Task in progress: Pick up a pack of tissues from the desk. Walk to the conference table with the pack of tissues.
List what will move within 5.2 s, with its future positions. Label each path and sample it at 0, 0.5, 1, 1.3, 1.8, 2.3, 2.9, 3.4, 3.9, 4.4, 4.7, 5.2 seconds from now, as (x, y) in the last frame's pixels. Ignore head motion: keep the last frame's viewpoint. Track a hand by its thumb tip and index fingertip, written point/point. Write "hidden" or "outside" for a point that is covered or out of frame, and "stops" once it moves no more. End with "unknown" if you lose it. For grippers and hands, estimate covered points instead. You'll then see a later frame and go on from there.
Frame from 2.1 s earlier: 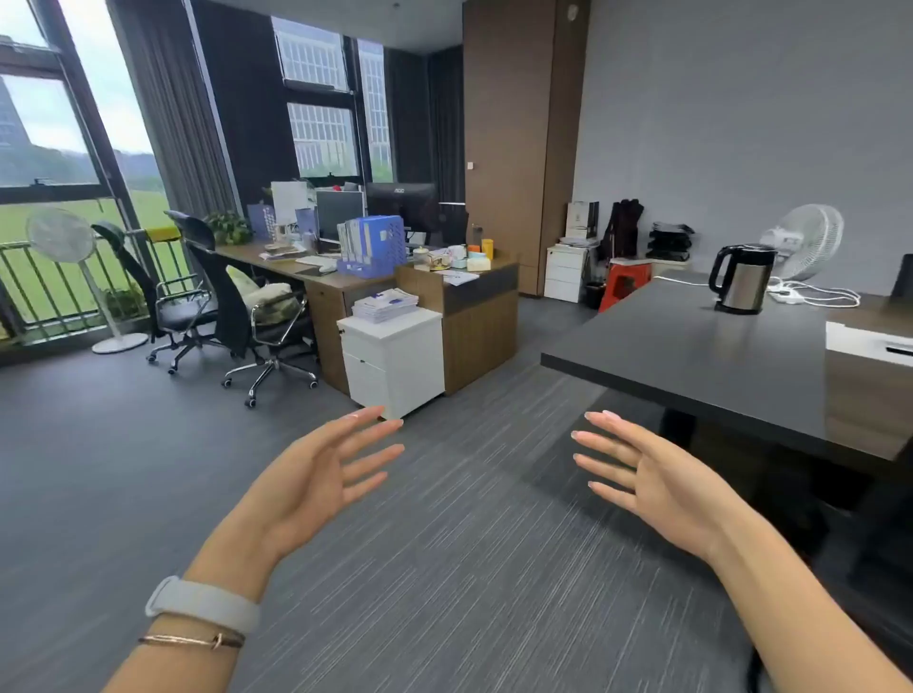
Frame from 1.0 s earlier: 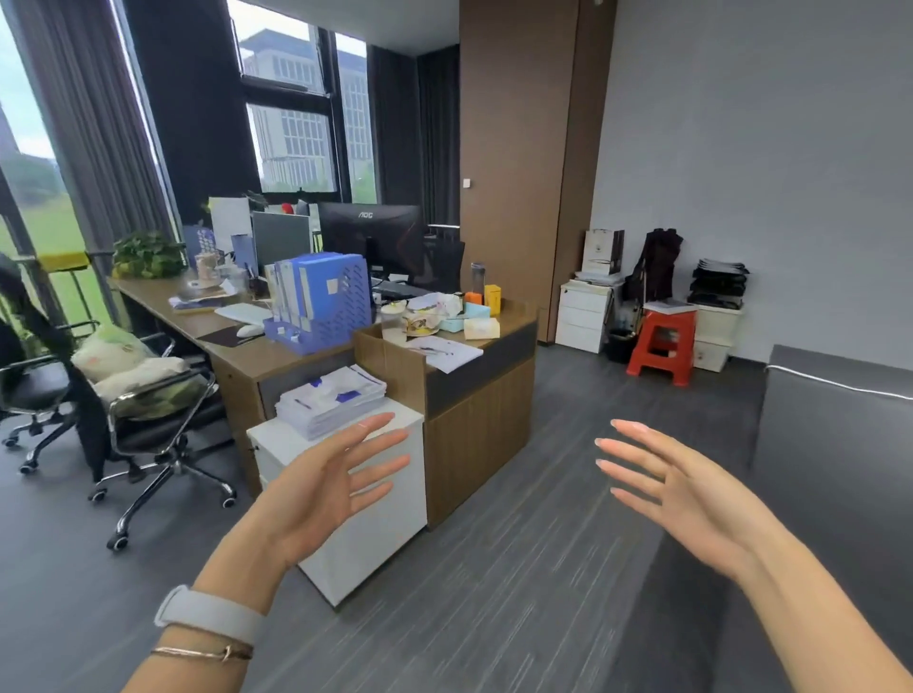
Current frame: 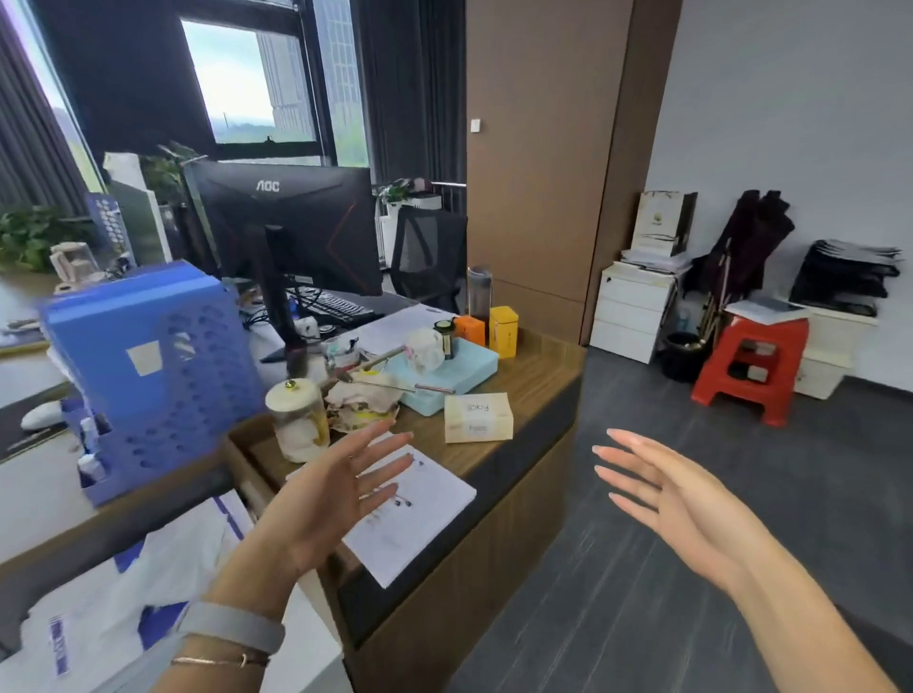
beige soft pack of tissues: (478, 417) (478, 417) (478, 416) (478, 415) (543, 397) outside hidden hidden hidden hidden hidden hidden
left hand: (378, 430)/(399, 419) (439, 364)/(439, 366) (443, 406)/(460, 411) (445, 406)/(463, 407) (511, 377)/(528, 379) (776, 578)/(831, 639) unknown
right hand: (630, 443)/(604, 430) (528, 368)/(526, 371) (506, 394)/(503, 409) (509, 396)/(497, 408) (589, 396)/(566, 403) outside unknown

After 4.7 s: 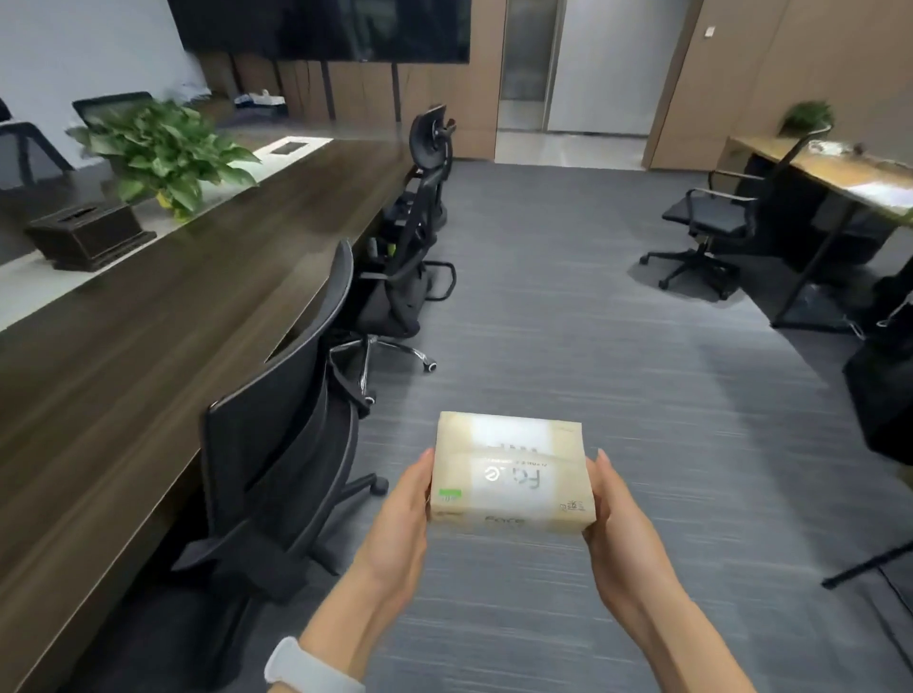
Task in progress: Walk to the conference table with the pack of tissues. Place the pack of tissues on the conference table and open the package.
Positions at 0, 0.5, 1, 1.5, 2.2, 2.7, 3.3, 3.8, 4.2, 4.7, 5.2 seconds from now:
beige soft pack of tissues: (512, 472) (505, 243) (400, 194) (307, 207) (268, 225) (267, 219) (259, 232) (259, 235) (260, 223) (262, 214) (263, 210)
left hand: (436, 463)/(491, 463) (471, 248)/(492, 242) (373, 202)/(382, 203) (290, 213)/(285, 220) (261, 230)/(244, 240) (269, 219)/(256, 221) (261, 243)/(262, 246) (261, 244)/(255, 241) (254, 224)/(254, 226) (257, 231)/(256, 229) (250, 221)/(230, 214)
right hand: (588, 457)/(534, 455) (534, 235)/(514, 244) (417, 182)/(406, 187) (312, 195)/(303, 203) (275, 222)/(269, 220) (279, 224)/(268, 227) (261, 229)/(266, 234) (275, 243)/(264, 236) (266, 233)/(263, 231) (263, 205)/(262, 214) (266, 216)/(245, 201)

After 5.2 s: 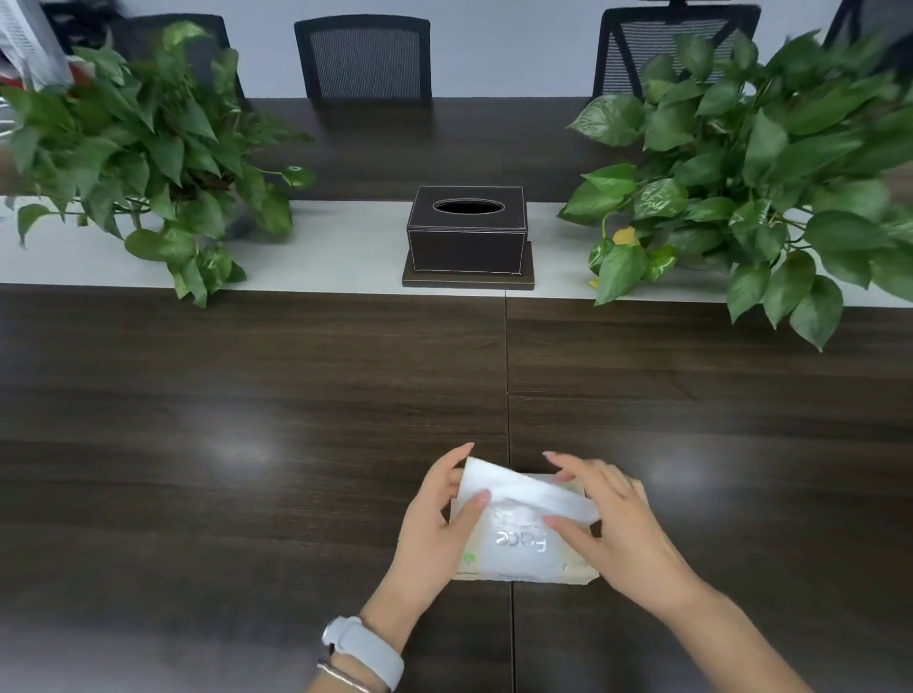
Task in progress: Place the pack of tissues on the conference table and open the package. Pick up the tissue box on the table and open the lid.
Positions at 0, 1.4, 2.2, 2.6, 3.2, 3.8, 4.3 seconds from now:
beige soft pack of tissues: (524, 527) hidden (490, 444) stops
dark brown leather tissue box: (468, 229) (470, 225) (492, 336) (488, 382) (488, 377) (487, 369) (486, 359)
left hand: (491, 495)/(477, 445) (437, 260)/(425, 243) (417, 306)/(410, 281) (406, 360)/(423, 342) (407, 375)/(417, 345) (419, 342)/(408, 318) (407, 307)/(428, 321)
right hand: (541, 522)/(530, 462) (493, 263)/(509, 244) (539, 325)/(556, 305) (520, 387)/(549, 353) (522, 431)/(556, 348) (556, 297)/(560, 328) (486, 340)/(513, 303)

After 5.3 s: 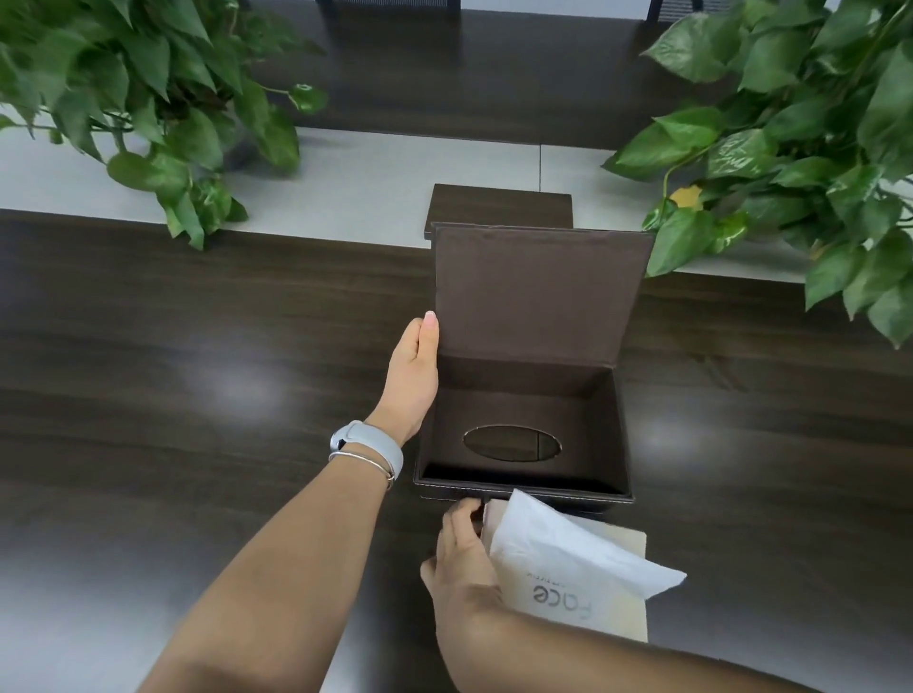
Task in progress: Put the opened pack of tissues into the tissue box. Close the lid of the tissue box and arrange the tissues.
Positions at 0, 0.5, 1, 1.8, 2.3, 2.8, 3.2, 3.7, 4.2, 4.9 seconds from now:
beige soft pack of tissues: (602, 559) (625, 599) (642, 579) (515, 402) (530, 439) (528, 441) (530, 407) (533, 364) (536, 318) (525, 360)
dark brown leather tissue box: (525, 400) (528, 407) (531, 409) (532, 382) (533, 396) (528, 444) (529, 447) (526, 446) (531, 363) (527, 384)
left hand: (427, 315)/(452, 331) (425, 323)/(444, 353) (424, 328)/(452, 345) (433, 323)/(446, 359) (429, 327)/(450, 350) (418, 354)/(441, 345) (447, 401)/(415, 359) (453, 396)/(445, 382) (415, 297)/(434, 292) (502, 350)/(501, 340)

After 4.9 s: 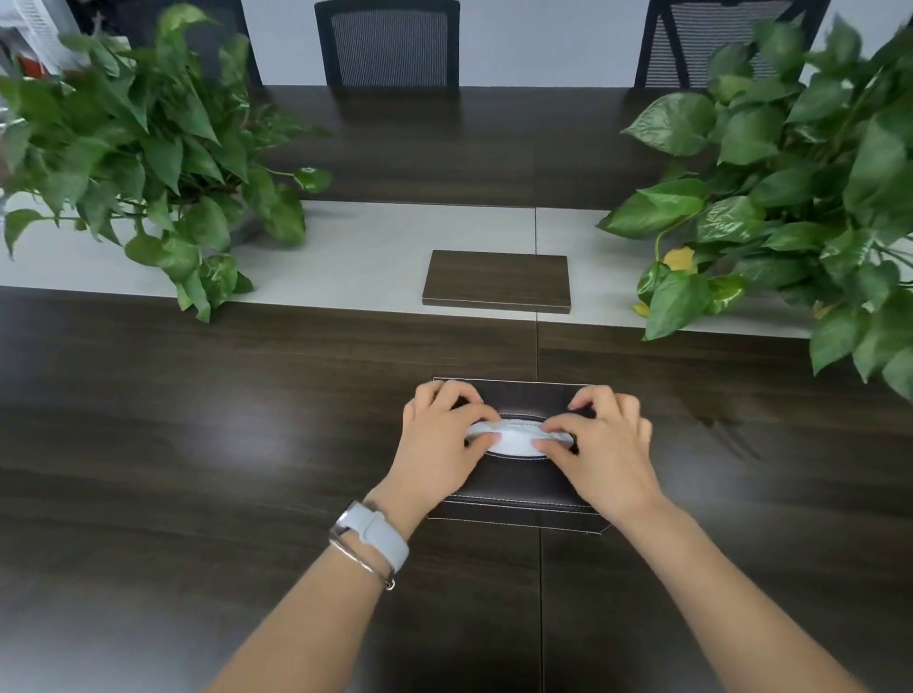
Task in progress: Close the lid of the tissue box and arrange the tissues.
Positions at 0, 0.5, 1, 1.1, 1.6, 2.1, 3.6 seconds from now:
beige soft pack of tissues: (519, 437) (514, 432) (514, 431) (514, 429) (515, 420) (497, 209) (497, 214)
dark brown leather tissue box: (519, 463) (519, 463) (519, 463) (519, 463) (521, 448) (501, 244) (501, 246)
left hand: (495, 426)/(495, 414) (506, 433)/(498, 398) (482, 401)/(483, 410) (468, 398)/(473, 404) (440, 454)/(433, 425) (440, 232)/(442, 230) (448, 291)/(436, 267)
right hand: (536, 435)/(537, 421) (536, 403)/(536, 406) (551, 407)/(530, 392) (558, 398)/(541, 375) (559, 497)/(581, 448) (536, 269)/(549, 241) (538, 286)/(547, 272)

